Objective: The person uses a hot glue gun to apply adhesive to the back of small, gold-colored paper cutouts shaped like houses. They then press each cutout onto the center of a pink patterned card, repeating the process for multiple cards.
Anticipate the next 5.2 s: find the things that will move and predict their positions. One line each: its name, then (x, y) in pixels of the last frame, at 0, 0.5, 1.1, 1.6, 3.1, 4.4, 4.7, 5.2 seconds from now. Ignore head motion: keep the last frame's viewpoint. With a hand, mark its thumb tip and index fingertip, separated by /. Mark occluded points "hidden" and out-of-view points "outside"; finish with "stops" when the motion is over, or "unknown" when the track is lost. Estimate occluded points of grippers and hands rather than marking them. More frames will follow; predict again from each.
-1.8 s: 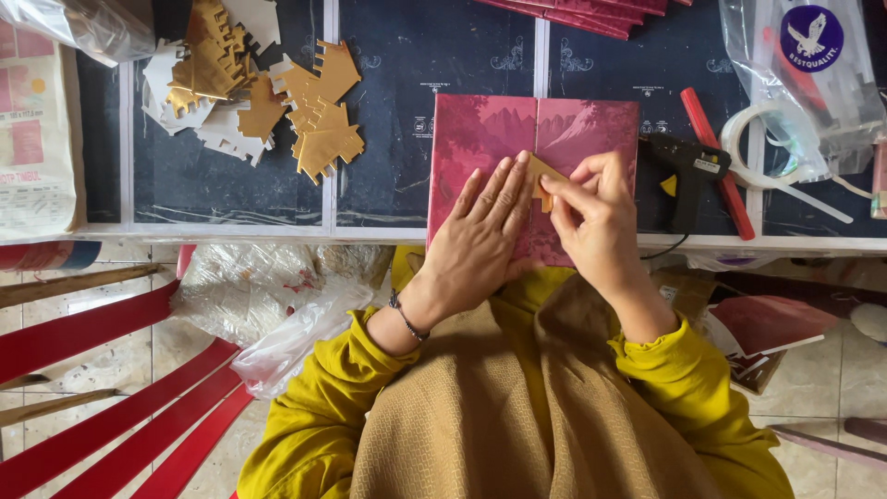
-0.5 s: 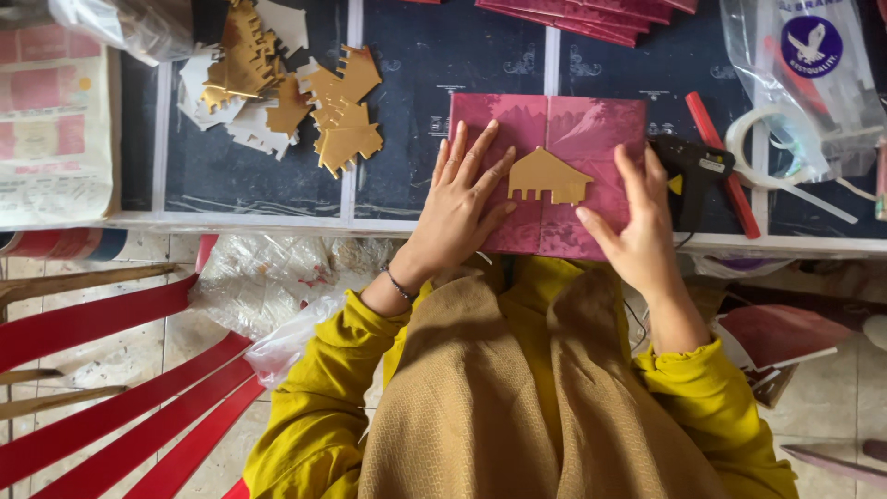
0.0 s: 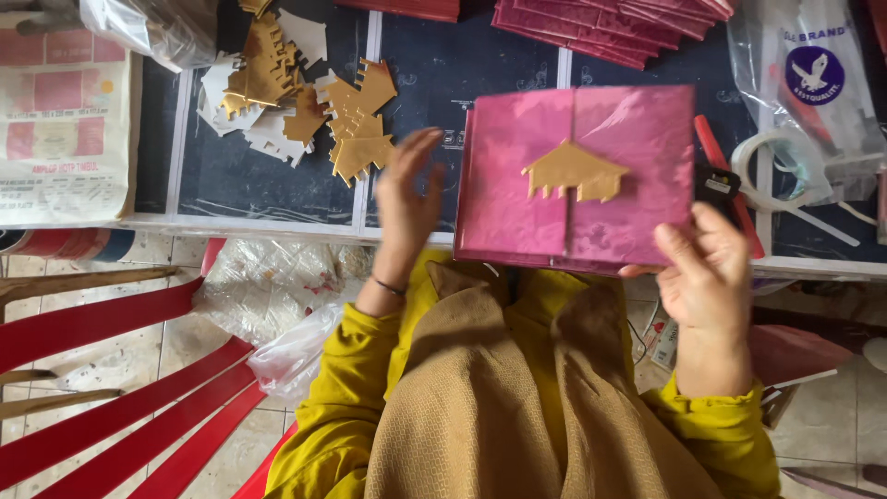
black hot glue gun: (712, 187) (712, 187) (701, 186) (769, 209) (628, 236) (711, 194) stops
gold house cutout: (360, 152) (350, 157) (349, 181) (305, 174) (536, 199) (505, 184) (579, 194) (574, 172)
left hand: (434, 166)/(439, 136) (396, 173)/(385, 168) (364, 217)/(359, 182) (289, 194)/(291, 185) (512, 220)/(513, 207) (505, 214)/(486, 222) (564, 234)/(554, 235) (496, 185)/(506, 177)

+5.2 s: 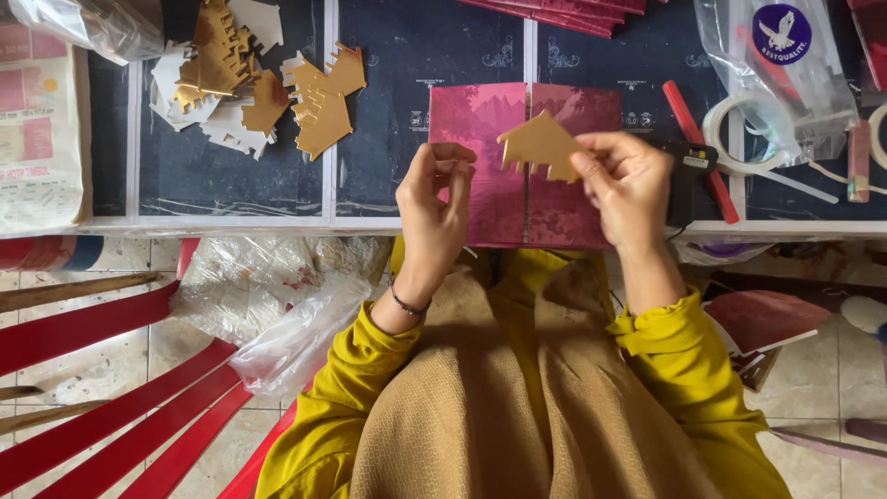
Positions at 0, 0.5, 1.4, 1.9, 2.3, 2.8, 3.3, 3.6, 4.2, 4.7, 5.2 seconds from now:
gold house cutout: (542, 147) (529, 165) (521, 167) (530, 165) (535, 164) (529, 167) (529, 165) (527, 169) (531, 179) (531, 169) (532, 168)
left hand: (460, 164)/(469, 156) (492, 178)/(482, 152) (495, 185)/(490, 164) (539, 255)/(527, 167) (539, 270)/(528, 168) (472, 168)/(447, 118) (493, 67)/(478, 83) (506, 57)/(491, 89) (526, 70)/(504, 106) (508, 93)/(496, 82) (504, 255)/(488, 150)
right hand: (576, 152)/(582, 140) (557, 166)/(561, 154) (545, 176)/(547, 155) (546, 182)/(534, 174) (550, 197)/(535, 175) (598, 174)/(626, 142) (558, 83)/(565, 76) (548, 63)/(570, 88) (539, 71)/(563, 105) (571, 73)/(573, 81) (587, 181)/(607, 134)

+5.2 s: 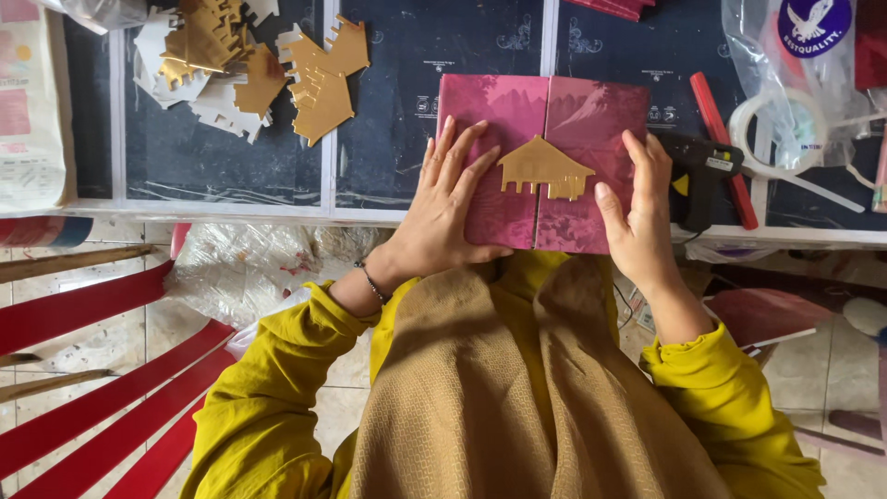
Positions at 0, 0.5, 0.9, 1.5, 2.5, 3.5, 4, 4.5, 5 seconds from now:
black hot glue gun: (700, 166) (700, 166) (700, 166) (700, 166) (700, 166) (700, 166) (700, 166) (694, 156) (687, 218)
pink patterned card: (542, 164) (540, 162) (540, 164) (539, 163) (538, 168) outside hidden hidden hidden
gold house cutout: (545, 168) (541, 166) (542, 167) (539, 167) (542, 173) outside hidden hidden hidden
gold house cutout: (319, 94) (319, 94) (319, 94) (319, 94) (319, 94) (311, 77) (317, 78) (294, 94) (510, 171)
left hand: (511, 259)/(500, 147) (517, 252)/(497, 146) (497, 261)/(496, 152) (523, 237)/(477, 124) (553, 158)/(534, 68) (309, 102)/(313, 126) (339, 124)/(319, 104) (276, 111)/(291, 114) (495, 196)/(487, 185)
right hand: (602, 184)/(628, 134) (596, 181)/(623, 130) (623, 182)/(656, 134) (607, 206)/(640, 174) (549, 253)/(580, 214) (883, 6)/(863, 27) (780, 66)/(781, 47) (675, 191)/(709, 179) (643, 250)/(648, 227)

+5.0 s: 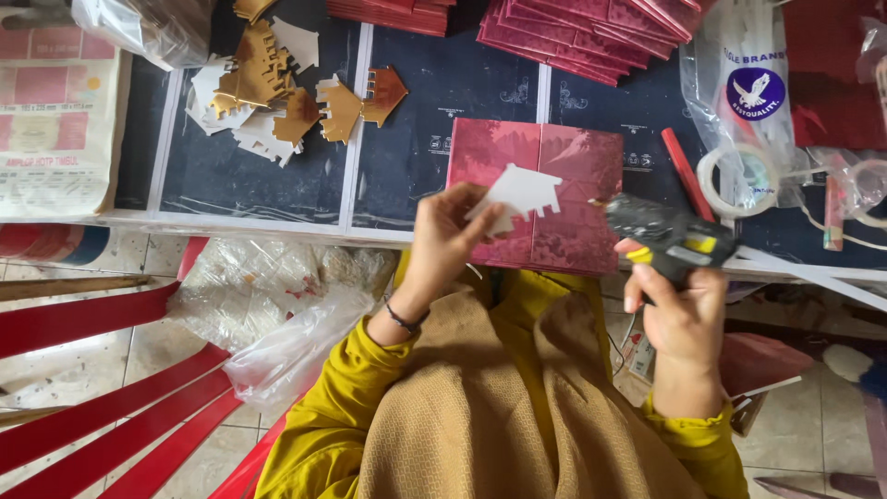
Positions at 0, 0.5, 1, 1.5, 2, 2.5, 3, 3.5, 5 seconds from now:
black hot glue gun: (671, 238) (601, 225) (610, 221) (623, 223) (700, 212) (676, 194) stops
gold house cutout: (518, 195) (526, 210) (525, 203) (526, 202) (513, 186) (516, 184) (570, 178) (547, 186) (535, 191)
left hand: (507, 210)/(501, 202) (521, 222)/(517, 209) (517, 216)/(514, 209) (510, 213)/(507, 209) (498, 199)/(495, 202) (517, 209)/(518, 201) (514, 206)/(526, 209) (489, 188)/(493, 179) (517, 210)/(514, 184)
right hand: (635, 266)/(638, 246) (585, 238)/(594, 264) (600, 234)/(612, 229) (609, 239)/(622, 228) (677, 228)/(660, 239) (636, 227)/(645, 212) (584, 204)/(602, 195) (563, 195)/(571, 180) (558, 203)/(562, 179)

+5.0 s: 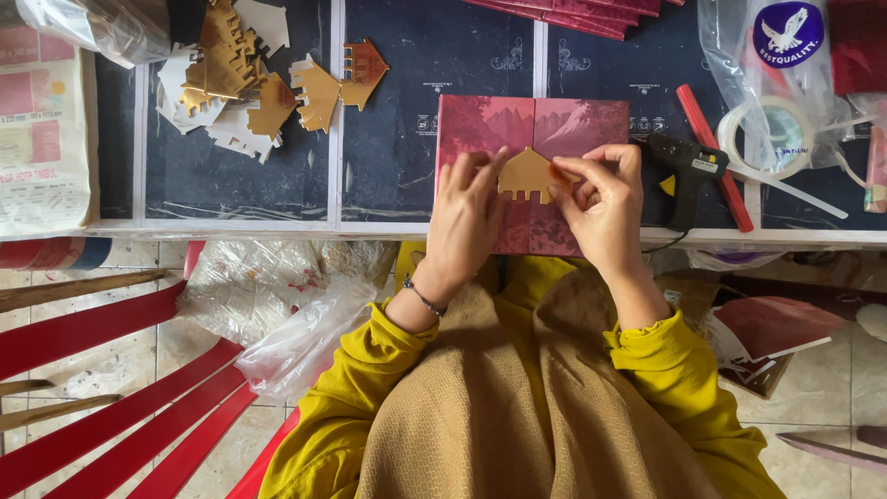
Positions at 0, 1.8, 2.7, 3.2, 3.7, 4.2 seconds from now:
black hot glue gun: (687, 166) (687, 166) (714, 185) (618, 218) (596, 240) (601, 229)
gold house cutout: (362, 73) (357, 58) (477, 150) (528, 192) (523, 184) (516, 182)
left hand: (511, 195)/(506, 167) (358, 83)/(355, 68) (461, 162)/(457, 151) (516, 205)/(513, 187) (506, 199)/(506, 183) (499, 197)/(498, 182)

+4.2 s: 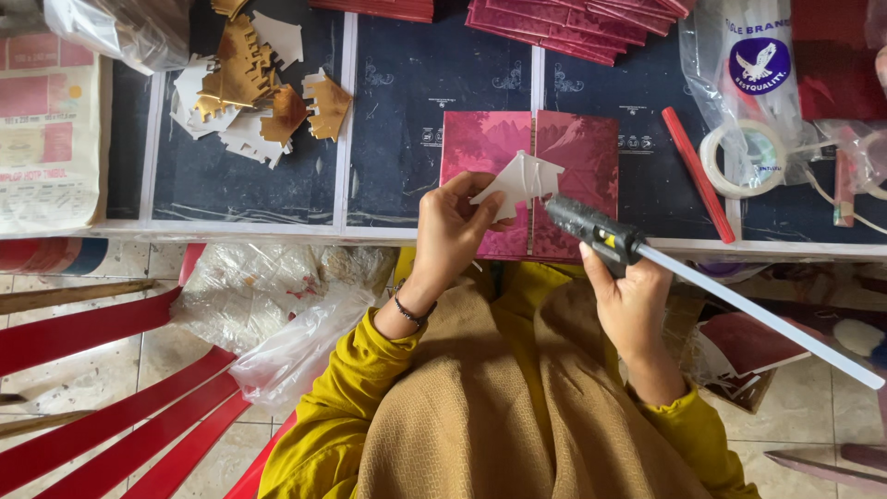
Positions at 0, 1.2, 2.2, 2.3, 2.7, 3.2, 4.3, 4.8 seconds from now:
black hot glue gun: (596, 231) (676, 180) stops
gold house cutout: (520, 183) (498, 174) (539, 174) (536, 177) (532, 180) (529, 181) (524, 181) (533, 184)
left hand: (502, 199)/(501, 186) (498, 200)/(484, 209) (471, 187)/(478, 173) (473, 184)/(480, 172) (498, 195)/(490, 168) (503, 198)/(495, 177) (501, 198)/(498, 177) (534, 221)/(528, 173)
right hand: (587, 241)/(598, 231) (667, 207)/(686, 198) (565, 181)/(568, 169) (563, 182)/(566, 170) (558, 186)/(558, 172) (553, 187)/(561, 163) (553, 188)/(556, 172) (550, 188)/(551, 172)

